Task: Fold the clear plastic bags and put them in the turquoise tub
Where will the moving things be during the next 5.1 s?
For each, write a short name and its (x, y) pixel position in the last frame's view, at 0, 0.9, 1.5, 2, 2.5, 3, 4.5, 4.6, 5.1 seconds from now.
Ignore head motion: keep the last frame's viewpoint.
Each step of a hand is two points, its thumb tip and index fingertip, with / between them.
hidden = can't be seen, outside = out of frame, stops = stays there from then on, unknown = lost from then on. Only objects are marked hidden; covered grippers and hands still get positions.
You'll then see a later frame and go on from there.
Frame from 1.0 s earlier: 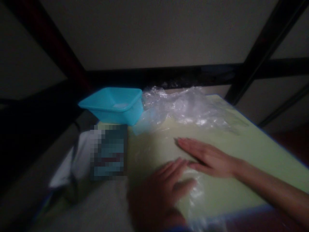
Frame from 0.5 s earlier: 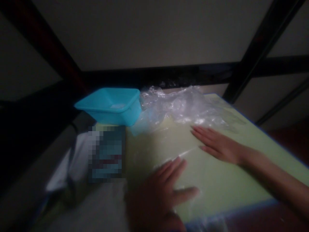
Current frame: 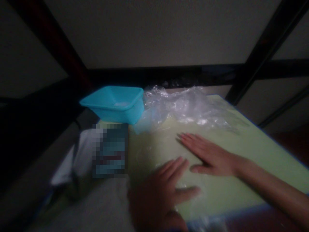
left hand: outside/(202, 191) outside/(204, 197) (170, 159)/(169, 141) (169, 160)/(163, 139) (177, 190)/(184, 176) outside/(201, 209) outside/(203, 219) outside/(203, 220) outside/(205, 227)
right hand: (193, 174)/(182, 140) (201, 148)/(190, 133) (198, 149)/(188, 132) (186, 155)/(178, 131) (189, 151)/(180, 131) (186, 171)/(173, 142) (207, 176)/(184, 136) (209, 176)/(184, 136) (198, 168)/(180, 137)

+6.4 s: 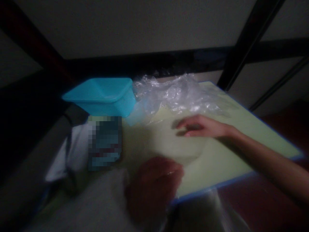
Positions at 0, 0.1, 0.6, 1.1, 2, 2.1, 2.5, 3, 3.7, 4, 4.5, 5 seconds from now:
clear plastic bag: (177, 157) (177, 156) (178, 155) (177, 154) (178, 154) (178, 154) (181, 153) (180, 153) (180, 150) (179, 149) (179, 150) (179, 153)
left hand: (178, 180)/(184, 176) (175, 171)/(179, 167) (170, 164)/(173, 167) (187, 185)/(191, 172) (170, 158)/(172, 145) (171, 159)/(172, 145) (172, 161)/(173, 145) (172, 161)/(173, 147) (166, 153)/(168, 152) (158, 139)/(158, 132) (160, 135)/(160, 129) (157, 136)/(161, 130)
right hand: (186, 138)/(177, 132) (187, 142)/(181, 138) (190, 157)/(190, 149) (193, 164)/(197, 152) (186, 143)/(175, 131) (185, 143)/(175, 131) (186, 143)/(180, 138) (189, 126)/(182, 122) (193, 129)/(190, 130) unknown

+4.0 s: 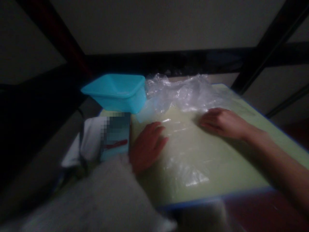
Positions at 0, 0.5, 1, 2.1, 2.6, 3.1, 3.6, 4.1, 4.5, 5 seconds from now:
clear plastic bag: (187, 151) (187, 151) (187, 154) (186, 155) (188, 155) (189, 154) (188, 155) (189, 153) (190, 154) (191, 157)
left hand: (167, 138)/(166, 131) (169, 134)/(168, 128) (165, 135)/(170, 130) (166, 144)/(175, 136) (172, 155)/(179, 140) (172, 155)/(180, 137) (163, 148)/(172, 129) (161, 143)/(167, 128) (194, 191)/(204, 171) (196, 206)/(200, 174)

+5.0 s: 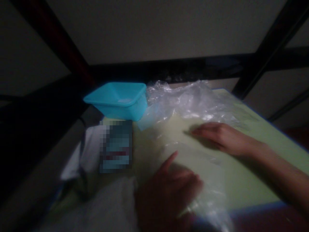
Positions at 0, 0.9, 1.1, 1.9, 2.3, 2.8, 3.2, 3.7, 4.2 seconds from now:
clear plastic bag: (195, 168) (195, 169) (196, 172) (194, 173) (194, 173) (193, 176) (193, 171) (191, 170) (190, 146)
left hand: (203, 226)/(205, 188) (200, 212)/(207, 197) (171, 160)/(176, 141) (176, 149)/(182, 152) (173, 147)/(180, 149) (176, 150)/(182, 154) (175, 148)/(179, 151) (176, 150)/(180, 153) (170, 141)/(180, 155)
right hand: (204, 139)/(189, 134) (205, 142)/(190, 136) (205, 140)/(190, 133) (196, 150)/(185, 143) (197, 151)/(194, 153) (198, 167)/(193, 167) (227, 216)/(200, 187) (223, 209)/(197, 193) (202, 132)/(191, 143)

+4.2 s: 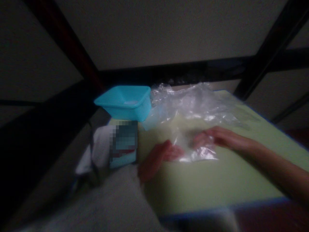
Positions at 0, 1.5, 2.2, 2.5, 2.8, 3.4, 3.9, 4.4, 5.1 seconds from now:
clear plastic bag: (191, 144) (188, 136) stops
left hand: (173, 139)/(182, 153) (174, 152)/(168, 136) (175, 150)/(167, 135) (175, 150)/(167, 135) (173, 152)/(166, 134) (171, 155)/(166, 135) (170, 154)/(166, 135) (171, 149)/(166, 134) (171, 145)/(170, 133)
right hand: (203, 132)/(192, 142) (205, 138)/(200, 114) (211, 148)/(203, 119) (211, 151)/(202, 118) (211, 150)/(202, 119) (207, 140)/(204, 120) (204, 135)/(203, 120) (205, 131)/(204, 120) (197, 125)/(198, 116)

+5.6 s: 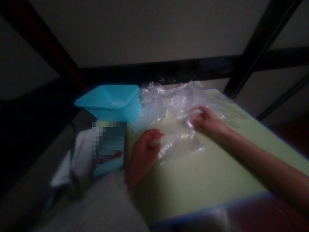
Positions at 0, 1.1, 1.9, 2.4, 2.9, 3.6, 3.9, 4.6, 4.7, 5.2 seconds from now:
left hand: (160, 144)/(160, 134) (163, 151)/(160, 135) (164, 152)/(160, 136) (183, 183)/(185, 150) (184, 194)/(185, 156) (185, 193)/(187, 154) (206, 183)/(205, 149) (206, 185)/(207, 155) stops
right hand: (190, 121)/(192, 112) (199, 144)/(199, 132) (205, 151)/(200, 138) (198, 142)/(188, 129) (201, 142)/(192, 127) (197, 145)/(189, 123) (203, 125)/(195, 120) (205, 130)/(193, 125) (206, 135)/(194, 134) (203, 137)/(191, 134)

